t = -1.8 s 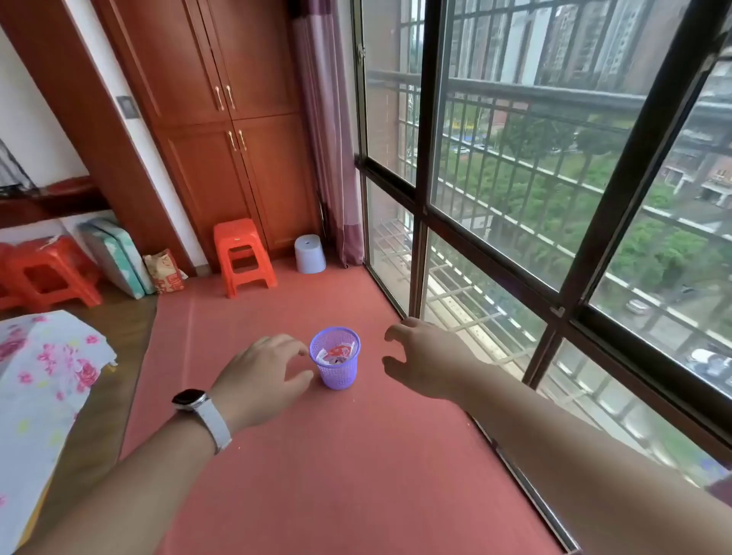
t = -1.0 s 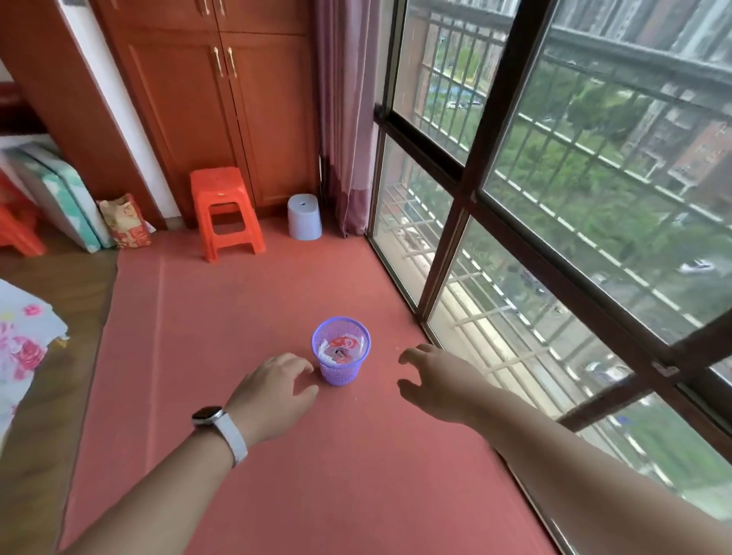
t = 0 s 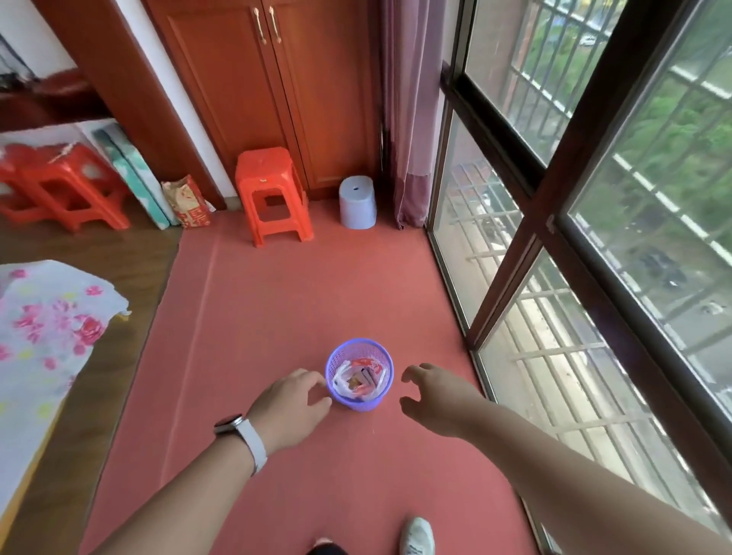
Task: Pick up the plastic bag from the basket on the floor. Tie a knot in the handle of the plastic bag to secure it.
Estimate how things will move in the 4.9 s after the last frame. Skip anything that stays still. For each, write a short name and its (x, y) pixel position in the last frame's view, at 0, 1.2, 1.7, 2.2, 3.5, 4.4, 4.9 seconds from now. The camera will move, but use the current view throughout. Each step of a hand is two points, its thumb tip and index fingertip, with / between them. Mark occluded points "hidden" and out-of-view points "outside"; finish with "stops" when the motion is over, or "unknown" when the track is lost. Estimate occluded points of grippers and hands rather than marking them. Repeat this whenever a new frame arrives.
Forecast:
white plastic bag with red print: (359, 379) (359, 379) (359, 379) (363, 374) (358, 308) (345, 188) (340, 168)
left hand: (329, 397)/(326, 385) (334, 340)/(333, 341) (346, 364)/(345, 366) (350, 375)/(349, 375) (334, 294)/(337, 294) (299, 106)/(305, 109) (305, 56)/(312, 61)
right hand: (403, 397)/(402, 374) (374, 338)/(374, 337) (376, 372)/(378, 368) (376, 376)/(374, 380) (387, 301)/(378, 294) (371, 103)/(359, 106) (344, 28)/(327, 27)

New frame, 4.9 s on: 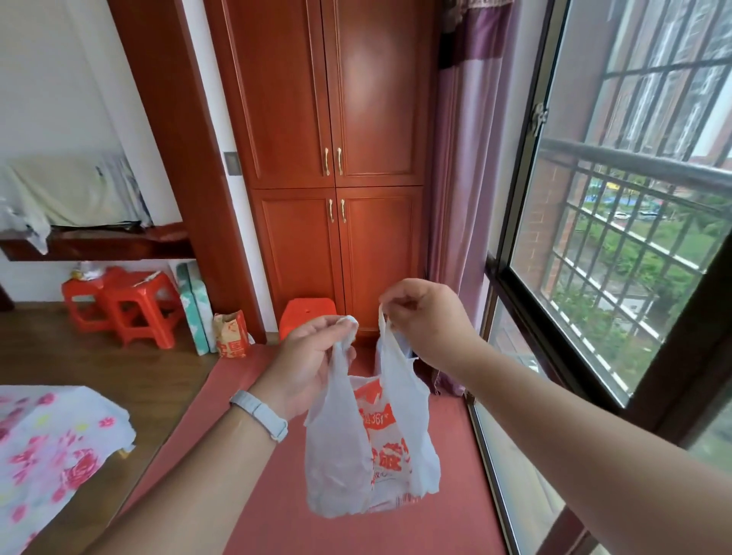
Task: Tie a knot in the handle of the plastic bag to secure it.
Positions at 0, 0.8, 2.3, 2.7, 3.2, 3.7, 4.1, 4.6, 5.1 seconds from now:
white plastic bag with red print: (373, 437) (394, 498) (343, 418) (367, 431) (373, 424) (363, 406) (366, 418) (330, 398) (359, 418)
left hand: (353, 324)/(359, 325) (360, 330)/(371, 348) (295, 297)/(306, 299) (360, 344)/(369, 345) (374, 322)/(385, 332) (360, 316)/(362, 320) (353, 307)/(363, 316) (339, 301)/(348, 306) (342, 329)/(344, 328)
right hand: (396, 305)/(379, 306) (364, 335)/(351, 335) (424, 363)/(410, 365) (357, 307)/(343, 311) (371, 325)/(370, 322) (372, 342)/(356, 350) (362, 339)/(349, 315) (342, 317)/(349, 321) (362, 307)/(359, 314)

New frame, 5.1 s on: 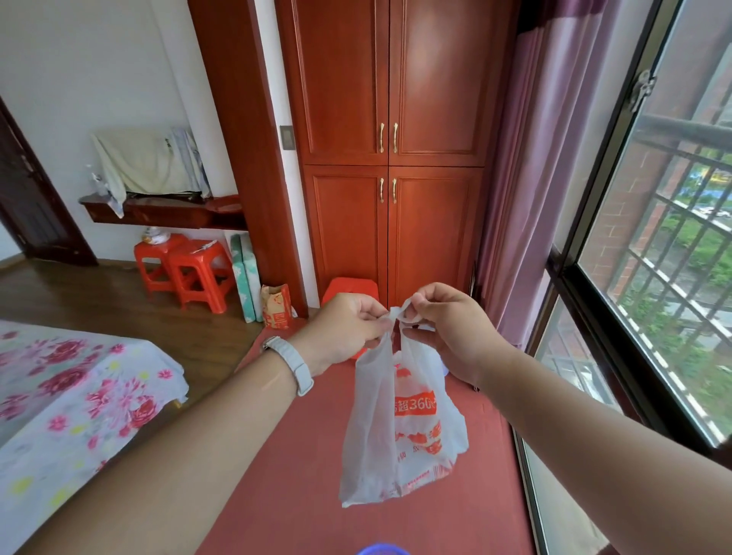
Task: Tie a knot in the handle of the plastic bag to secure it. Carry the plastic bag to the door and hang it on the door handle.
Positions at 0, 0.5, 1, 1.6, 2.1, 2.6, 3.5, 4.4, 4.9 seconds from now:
white plastic bag with red print: (400, 421) (387, 401) (386, 401) (379, 448) (421, 454) (444, 453) (318, 405) (53, 393) (76, 331)
left hand: (389, 322)/(391, 322) (381, 304)/(389, 318) (300, 338)/(310, 348) (359, 306)/(357, 321) (409, 308)/(415, 307) (437, 334)/(443, 317) (293, 260)/(301, 248) (43, 259)/(55, 247) (58, 224)/(75, 220)
right hand: (413, 301)/(409, 309) (441, 290)/(431, 299) (483, 322)/(480, 317) (402, 312)/(408, 326) (408, 309)/(415, 323) (436, 314)/(445, 323) (319, 388)/(323, 330) (95, 368)/(119, 321) (102, 318)/(111, 287)

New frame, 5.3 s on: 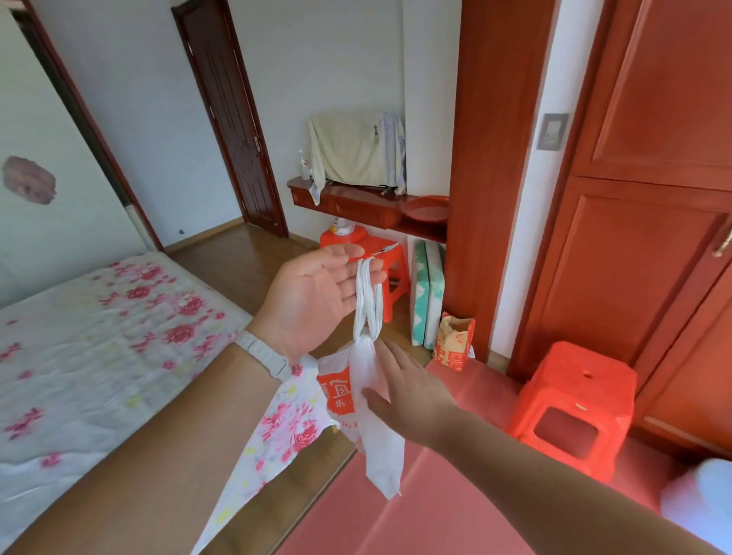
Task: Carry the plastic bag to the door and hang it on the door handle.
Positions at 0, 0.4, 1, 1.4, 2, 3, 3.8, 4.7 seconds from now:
white plastic bag with red print: (366, 406) (338, 307) (296, 221) (319, 207) (325, 182) (254, 170) (237, 155) (205, 151)
left hand: (348, 261)/(364, 255) (330, 202)/(343, 202) (300, 149)/(309, 148) (319, 143)/(327, 144) (316, 129)/(322, 131) (246, 129)/(252, 130) (229, 122)/(233, 123) (200, 119)/(205, 120)
right hand: (364, 389)/(376, 337) (344, 302)/(353, 268) (309, 227)/(319, 204) (324, 209)/(331, 191) (324, 188)/(325, 176) (257, 174)/(258, 166) (237, 162)/(235, 157) (211, 160)/(212, 151)

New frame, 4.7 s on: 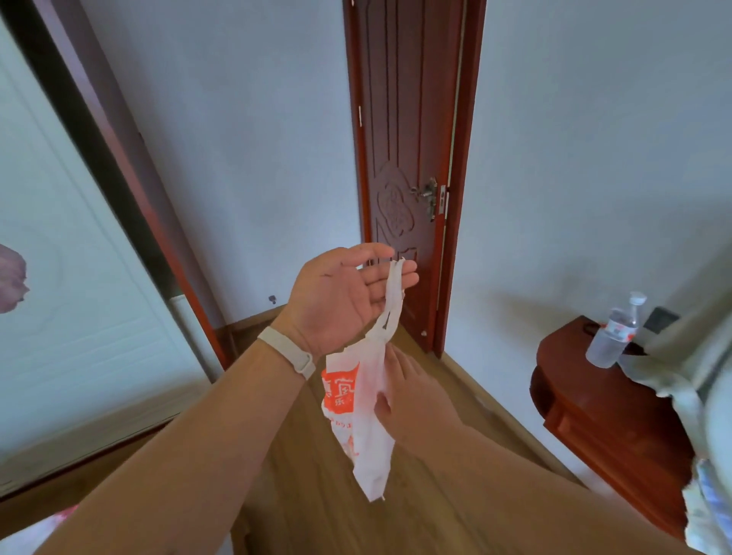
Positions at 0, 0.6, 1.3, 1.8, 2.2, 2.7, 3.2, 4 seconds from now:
white plastic bag with red print: (358, 406) (375, 279) (401, 241) (402, 225) (403, 223) (424, 234) (437, 273) (439, 322)
left hand: (373, 255)/(399, 258) (374, 169)/(386, 176) (408, 162)/(419, 166) (417, 164)/(427, 167) (422, 171)/(431, 176) (438, 199)/(444, 205) (444, 259)/(446, 262) (446, 315)/(444, 320)
right hand: (366, 393)/(377, 345) (368, 281)/(370, 257) (401, 251)/(408, 227) (414, 235)/(427, 219) (414, 236)/(426, 223) (423, 253)/(437, 244) (437, 282)/(448, 278) (447, 314)/(451, 316)

